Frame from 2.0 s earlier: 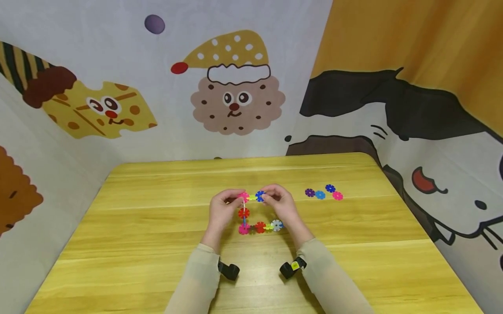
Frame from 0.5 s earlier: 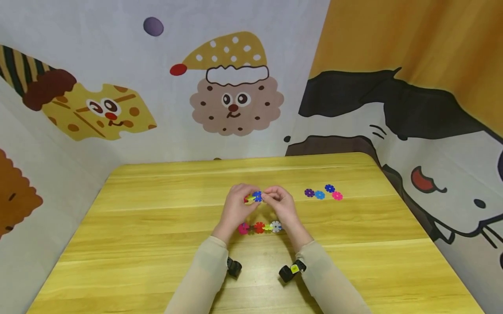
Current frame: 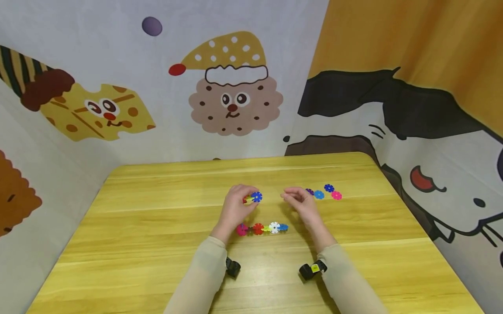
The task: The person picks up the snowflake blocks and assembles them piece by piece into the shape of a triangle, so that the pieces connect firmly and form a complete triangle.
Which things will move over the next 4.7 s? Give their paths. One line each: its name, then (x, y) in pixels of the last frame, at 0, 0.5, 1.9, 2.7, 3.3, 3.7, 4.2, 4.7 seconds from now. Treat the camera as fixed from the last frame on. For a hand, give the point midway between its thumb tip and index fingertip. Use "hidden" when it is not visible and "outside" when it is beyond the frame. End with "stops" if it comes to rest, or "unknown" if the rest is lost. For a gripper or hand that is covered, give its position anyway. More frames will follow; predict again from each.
pink snowflake block: (336, 195) hidden (335, 198) (278, 200) (268, 199) stops
right hand: (286, 194) (335, 193) (338, 199) (280, 199) (270, 196) stops

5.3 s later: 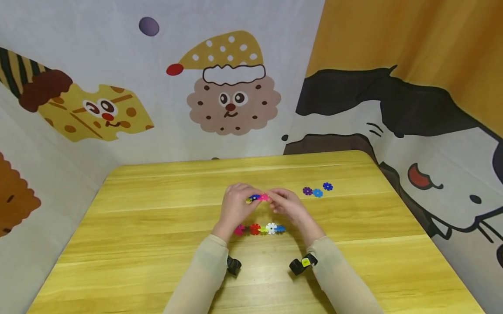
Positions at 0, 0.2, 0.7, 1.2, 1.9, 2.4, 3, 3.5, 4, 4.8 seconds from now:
dark blue snowflake block: (328, 186) (328, 186) (328, 186) (328, 186) (328, 187) (332, 190) (296, 194) (277, 195) (270, 197) (267, 198)
right hand: (269, 194) (281, 194) (319, 190) (333, 187) (331, 187) (336, 190) (301, 194) (280, 193) (273, 194) (270, 195)

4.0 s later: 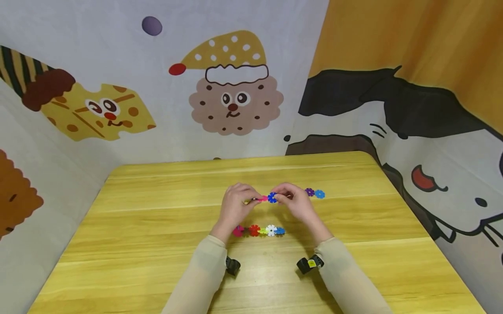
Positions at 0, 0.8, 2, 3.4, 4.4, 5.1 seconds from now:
pink snowflake block: (263, 199) (261, 200) (257, 199) (249, 195) (252, 197) (254, 197)
dark blue snowflake block: (272, 198) (269, 199) (263, 197) (256, 193) (259, 197) (260, 197)
light blue snowflake block: (320, 194) (320, 194) hidden (319, 197) (273, 195) (272, 196)
right hand: (275, 194) (272, 196) (311, 191) (324, 196) (279, 195) (274, 198)

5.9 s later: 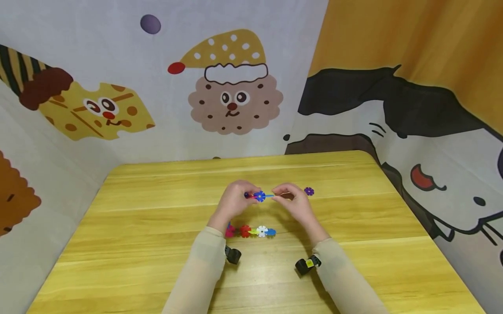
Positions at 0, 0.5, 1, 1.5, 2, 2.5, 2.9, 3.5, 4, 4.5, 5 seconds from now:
purple snowflake block: (309, 191) (309, 191) (309, 191) (309, 191) (309, 194) (300, 201) (287, 199) (278, 197) stops
right hand: (275, 195) (299, 191) (312, 191) (312, 190) (311, 194) (302, 201) (291, 199) (281, 196) stops

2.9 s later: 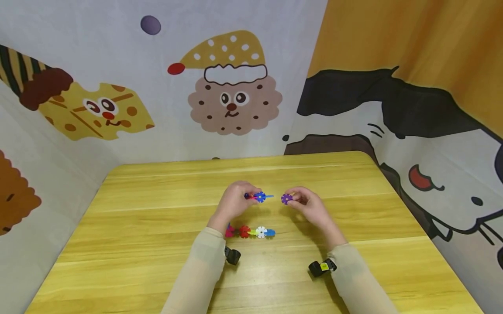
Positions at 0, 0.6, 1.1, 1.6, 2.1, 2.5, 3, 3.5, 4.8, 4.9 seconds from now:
purple snowflake block: (286, 199) (277, 197) (275, 196) stops
right hand: (290, 199) (280, 196) (278, 196) stops

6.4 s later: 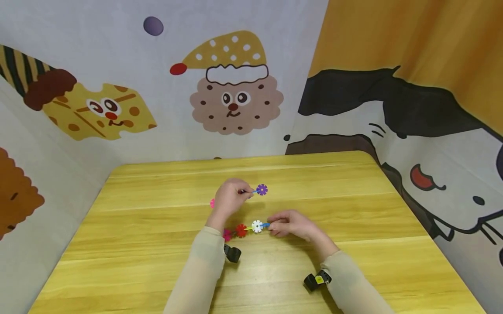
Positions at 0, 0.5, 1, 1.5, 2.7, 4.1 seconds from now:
multicolored snowflake block assembly: (241, 230) (241, 225) (243, 221) (250, 213) (253, 212) (256, 212)
dark blue snowflake block: hidden hidden hidden (245, 185) (249, 195) (253, 197)
light blue snowflake block: (254, 191) (247, 185) (245, 180) hidden hidden hidden
purple snowflake block: (262, 189) (254, 181) (252, 175) (258, 180) stops
left hand: (254, 194) (248, 187) (245, 182) (252, 185) (254, 182) (258, 182)
right hand: (271, 225) (262, 214) (261, 204) (262, 192) stops

